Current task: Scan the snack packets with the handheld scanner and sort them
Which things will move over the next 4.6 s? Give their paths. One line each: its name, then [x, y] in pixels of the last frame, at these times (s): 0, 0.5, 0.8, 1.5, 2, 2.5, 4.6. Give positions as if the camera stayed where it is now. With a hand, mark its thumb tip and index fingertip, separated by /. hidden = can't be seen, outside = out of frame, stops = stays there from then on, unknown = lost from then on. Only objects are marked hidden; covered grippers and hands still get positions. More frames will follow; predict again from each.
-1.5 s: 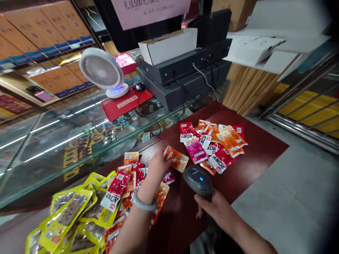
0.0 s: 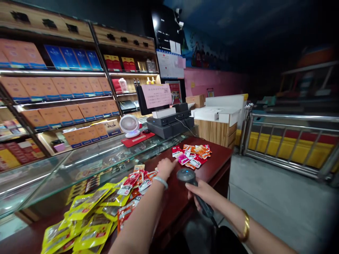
handheld barcode scanner: [189, 179] [195, 167] [183, 164] [183, 161] [184, 161] [183, 152] [194, 161]
magenta snack packet: [183, 159] [179, 158] [172, 171] [168, 177] stops
red and white snack packet: hidden hidden hidden [184, 154] [178, 153] [173, 158] hidden
left hand: [177, 160]/[169, 163] [180, 165]/[176, 162] [175, 174]/[170, 170] [176, 153]/[172, 158] [175, 151]/[169, 155] [173, 159]/[171, 158] [180, 163]/[177, 159]
right hand: [185, 183]/[187, 183] [191, 170]/[193, 174] [179, 169]/[183, 171] [180, 165]/[182, 166] [182, 164]/[184, 165] [179, 156]/[182, 158] [190, 165]/[193, 167]

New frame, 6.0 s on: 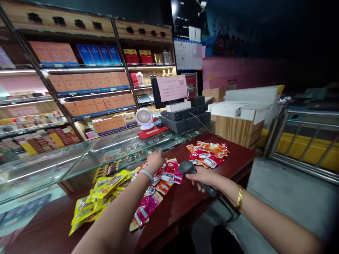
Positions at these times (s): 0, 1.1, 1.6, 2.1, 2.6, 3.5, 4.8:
handheld barcode scanner: [188, 169] [192, 163] [201, 171] [220, 172] [225, 177] [209, 169] [186, 172]
red and white snack packet: [195, 159] [180, 164] hidden hidden hidden hidden hidden
orange snack packet: hidden hidden [213, 160] [213, 160] [212, 163] [194, 172] [165, 175]
left hand: [166, 160]/[163, 155] [178, 169]/[173, 163] [186, 161]/[181, 160] [197, 163]/[194, 163] [210, 172]/[212, 166] [189, 176]/[185, 169] [158, 175]/[156, 164]
right hand: [186, 176]/[188, 176] [188, 168]/[193, 171] [198, 178]/[201, 178] [216, 178]/[219, 178] [221, 183]/[225, 184] [205, 175]/[210, 180] [182, 178]/[184, 179]

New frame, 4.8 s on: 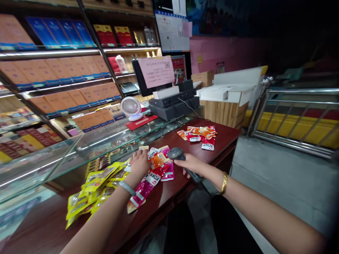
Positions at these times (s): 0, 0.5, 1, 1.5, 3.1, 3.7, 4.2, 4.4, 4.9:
handheld barcode scanner: [177, 155] [212, 152] [214, 152] [210, 151] [193, 145] [189, 149] [205, 146] [204, 144] [194, 147]
red and white snack packet: [208, 144] [212, 140] [200, 151] [191, 150] [178, 160] stops
orange snack packet: [182, 135] [182, 135] [182, 135] [182, 135] [178, 132] [173, 135] [173, 135] hidden hidden
red and white snack packet: hidden hidden hidden hidden [196, 135] [196, 135] [192, 139] [190, 141] [178, 150]
left hand: [150, 162]/[148, 153] [204, 149]/[208, 142] [198, 154]/[190, 149] [186, 155]/[183, 152] [170, 136]/[167, 135] [173, 140]/[169, 142] unknown
right hand: [173, 161]/[175, 162] [209, 158]/[211, 158] [210, 158]/[212, 159] [206, 157]/[209, 161] [189, 151]/[190, 152] [186, 155]/[188, 156] [202, 150]/[204, 152] [200, 148]/[203, 152] [192, 151]/[193, 154]

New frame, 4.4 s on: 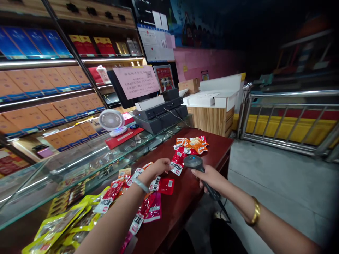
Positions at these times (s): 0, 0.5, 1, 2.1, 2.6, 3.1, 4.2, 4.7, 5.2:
handheld barcode scanner: [194, 164] [184, 169] [187, 172] [178, 179] [194, 170] [199, 168] [192, 163] [191, 165] [196, 164]
red and white snack packet: [177, 164] [163, 179] hidden hidden hidden hidden hidden hidden hidden
red and white snack packet: [179, 147] [179, 147] [178, 145] [154, 165] hidden hidden hidden hidden hidden
red and white snack packet: [188, 151] [188, 151] [188, 151] [188, 151] [185, 154] [182, 158] hidden hidden hidden
left hand: [175, 167]/[170, 168] [157, 181]/[153, 182] [177, 147]/[174, 147] [157, 171]/[152, 164] unknown
right hand: [191, 170]/[194, 173] [181, 177]/[183, 178] [184, 179]/[186, 177] [175, 191]/[178, 188] [192, 178]/[193, 178] [195, 176]/[197, 177] [190, 171]/[190, 170] [187, 171]/[189, 171] [191, 169]/[194, 169]

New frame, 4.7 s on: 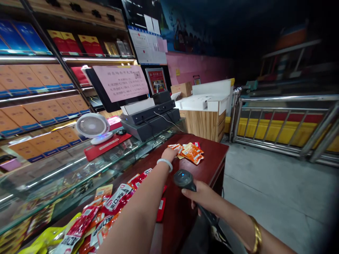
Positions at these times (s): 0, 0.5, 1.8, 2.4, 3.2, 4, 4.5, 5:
handheld barcode scanner: [185, 181] [190, 179] [180, 192] [193, 184] [180, 195] [192, 185] [193, 176] [170, 192]
orange snack packet: [177, 150] [177, 151] [162, 180] [161, 188] [159, 204] stops
orange snack packet: [193, 155] [193, 155] [193, 155] [194, 153] [170, 175] [142, 206] [118, 231] [118, 231]
orange snack packet: hidden hidden [175, 152] [175, 152] [175, 152] [179, 149] [176, 168] [138, 206]
right hand: [181, 190]/[183, 188] [185, 186]/[188, 185] [177, 208]/[180, 205] [191, 197]/[192, 193] [178, 210]/[179, 206] [191, 199]/[190, 192] [189, 187]/[191, 185] [168, 209]/[170, 203]

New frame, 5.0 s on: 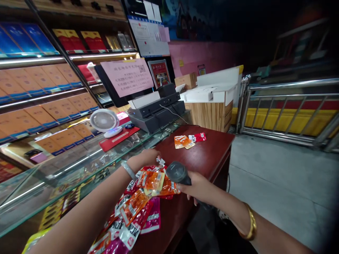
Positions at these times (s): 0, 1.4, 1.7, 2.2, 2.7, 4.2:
handheld barcode scanner: [179, 174] [191, 164] [186, 169] [200, 159] [188, 170] hidden
orange snack packet: [188, 143] hidden [165, 178] [165, 178] [165, 178] hidden
orange snack packet: [180, 141] [180, 141] [180, 141] [183, 140] [176, 154] [176, 170]
red and white snack packet: [198, 138] [198, 138] [198, 138] [198, 138] [198, 138] [166, 180]
right hand: [177, 188]/[179, 184] [187, 175]/[188, 173] [184, 181]/[184, 177] [197, 167]/[198, 166] [184, 182]/[185, 180] unknown

